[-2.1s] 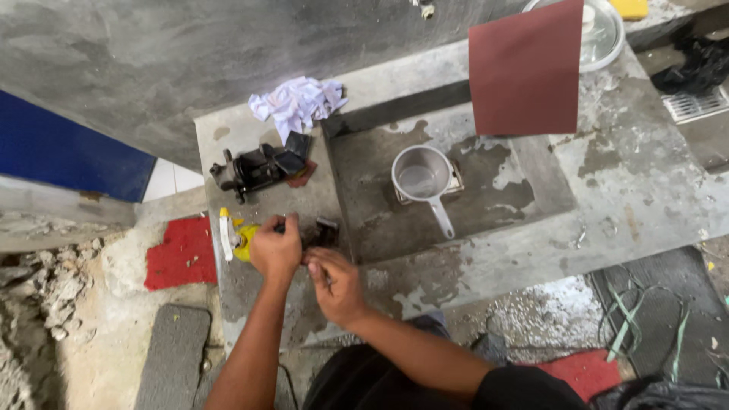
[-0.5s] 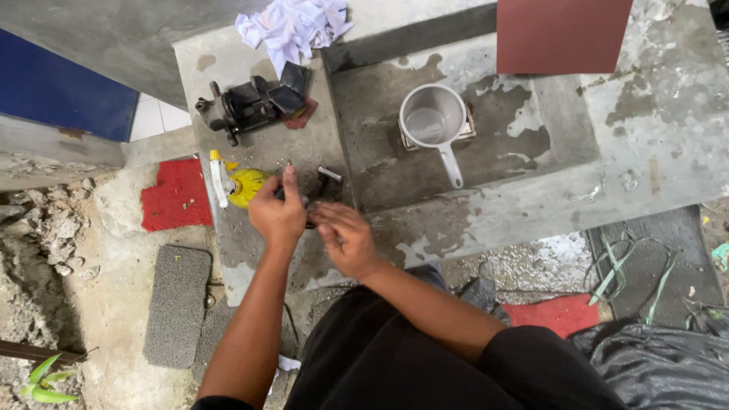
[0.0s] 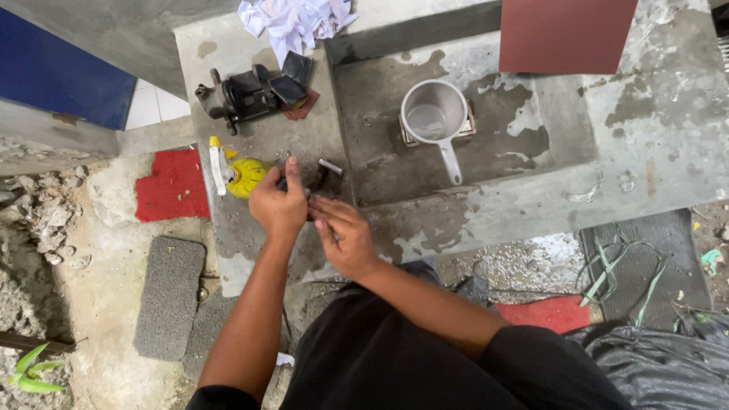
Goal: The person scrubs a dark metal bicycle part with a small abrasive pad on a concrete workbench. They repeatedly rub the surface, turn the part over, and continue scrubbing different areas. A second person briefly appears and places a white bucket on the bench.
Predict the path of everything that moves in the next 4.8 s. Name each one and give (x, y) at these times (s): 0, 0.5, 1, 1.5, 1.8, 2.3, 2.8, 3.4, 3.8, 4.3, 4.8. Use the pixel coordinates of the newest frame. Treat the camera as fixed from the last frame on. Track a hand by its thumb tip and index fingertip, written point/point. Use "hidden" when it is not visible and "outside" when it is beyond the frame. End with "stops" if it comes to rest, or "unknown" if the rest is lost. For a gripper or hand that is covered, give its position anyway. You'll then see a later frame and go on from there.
left hand: (294, 162)/(290, 179) (295, 159)/(291, 175) (295, 159)/(288, 175) (294, 159)/(290, 172) (300, 159)/(294, 175) (300, 160)/(294, 178) (292, 152)/(287, 168) (293, 146)/(287, 163) (305, 154)/(299, 170) (297, 148)/(292, 166) (295, 146)/(287, 161)
right hand: (327, 212)/(320, 205) (333, 207)/(327, 197) (328, 207)/(321, 198) (331, 211)/(324, 206) (334, 207)/(332, 208) (325, 213)/(320, 206) (327, 207)/(322, 198) (327, 200)/(327, 194) (327, 203)/(326, 204) (324, 201)/(330, 203) (322, 196)/(326, 198)

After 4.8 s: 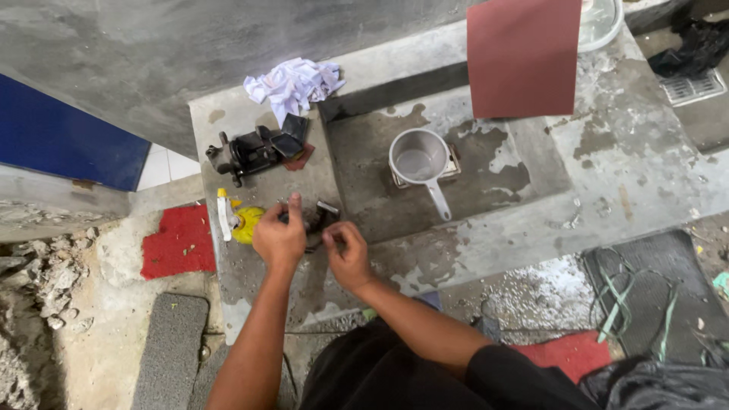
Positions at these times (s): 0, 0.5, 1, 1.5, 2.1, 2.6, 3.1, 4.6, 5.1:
small piece of abrasive pad: (326, 237) (311, 244) (317, 238) (319, 240) (321, 241) (314, 247) (325, 239) (331, 230) hidden
left hand: (295, 193)/(287, 208) (294, 196)/(288, 210) (293, 196)/(288, 213) (293, 198)/(290, 216) (295, 199)/(292, 214) (302, 198)/(296, 216) (302, 200)/(295, 214) (293, 197)/(287, 211) (308, 185)/(299, 198)

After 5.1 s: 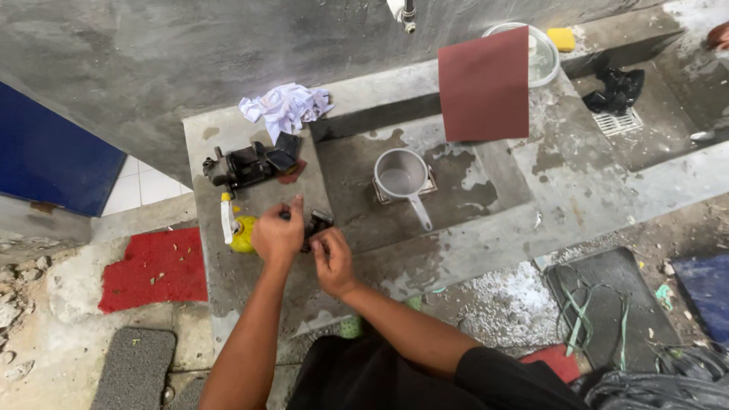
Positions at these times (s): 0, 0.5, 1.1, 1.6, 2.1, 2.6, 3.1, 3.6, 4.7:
left hand: (298, 199)/(288, 213) (298, 195)/(289, 211) (293, 193)/(286, 208) (302, 193)/(296, 203) (313, 198)/(307, 206) (311, 198)/(306, 204) (284, 199)/(279, 207) (276, 208)/(270, 217) (282, 199)/(276, 210)
right hand: (315, 241)/(315, 244) (315, 242)/(316, 245) (321, 230)/(321, 233) (317, 238)/(315, 229) (322, 248)/(320, 244) (327, 245)/(324, 244) (320, 239)/(318, 239) stops

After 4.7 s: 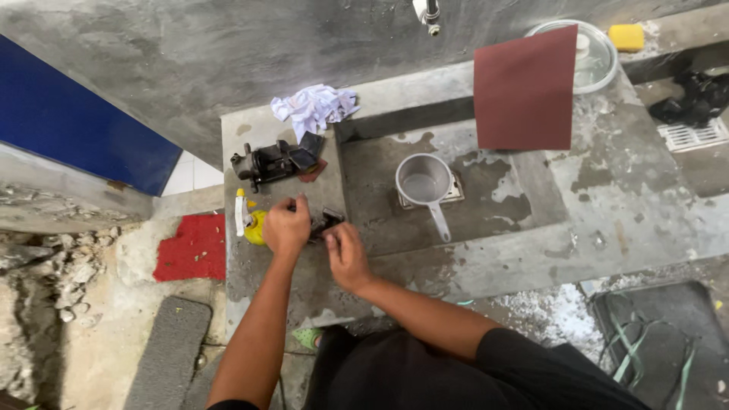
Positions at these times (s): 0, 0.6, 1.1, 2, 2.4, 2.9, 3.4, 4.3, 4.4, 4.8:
small piece of abrasive pad: hidden hidden hidden hidden (334, 231) hidden hidden (332, 241) (340, 238) (373, 226)

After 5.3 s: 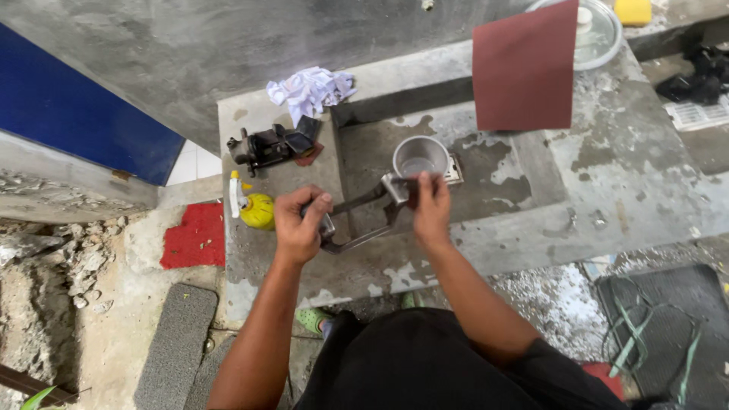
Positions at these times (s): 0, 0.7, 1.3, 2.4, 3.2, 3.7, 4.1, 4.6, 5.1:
dark metal caliper bracket: (360, 216) (437, 217) (416, 255) (435, 235) (438, 280) (409, 271) (429, 260) (425, 255) (336, 237)
small piece of abrasive pad: (412, 194) (536, 194) (526, 193) hidden hidden hidden hidden hidden (372, 242)
left hand: (326, 200)/(325, 211) (397, 328)/(393, 310) (320, 232)/(341, 225) (359, 185)/(380, 205) (384, 247)/(394, 231) (378, 205)/(397, 218) (371, 203)/(388, 211) (397, 233)/(405, 233) (346, 233)/(344, 232)
right hand: (425, 175)/(416, 177) (551, 224)/(551, 209) (550, 190)/(565, 181) (549, 205)/(487, 169) (558, 279)/(467, 230) (482, 287)/(432, 242) (512, 234)/(468, 230) (446, 225)/(419, 233) (391, 233)/(382, 227)

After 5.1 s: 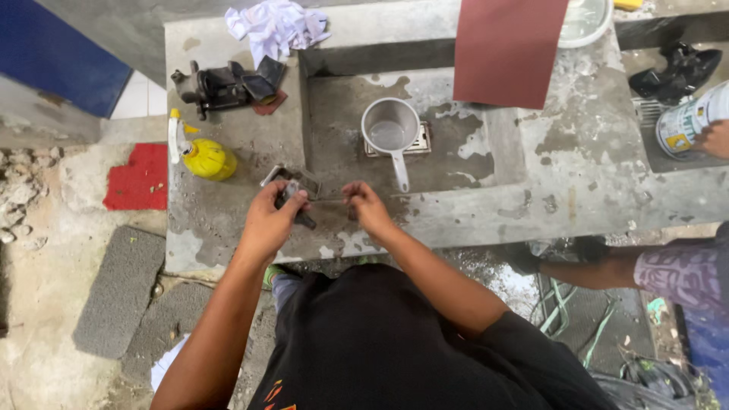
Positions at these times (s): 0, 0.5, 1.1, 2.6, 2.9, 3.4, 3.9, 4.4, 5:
dark metal caliper bracket: (292, 196) (282, 210) (283, 196) (286, 187) (287, 189) (290, 183) (288, 186) (294, 189) (297, 189)
left hand: (302, 192)/(300, 191) (274, 167)/(287, 175) (264, 153)/(289, 164) (267, 138)/(288, 158) (265, 139)/(286, 158) (263, 132)/(287, 151) (265, 135)/(287, 155) (271, 136)/(282, 140) (273, 139)/(286, 142)
right hand: (352, 197)/(344, 190) (286, 205)/(279, 170) (289, 206)/(283, 170) (290, 193)/(286, 151) (285, 201)/(288, 153) (284, 200)/(291, 151) (280, 208)/(287, 151) (280, 208)/(289, 150) (277, 204)/(290, 146)

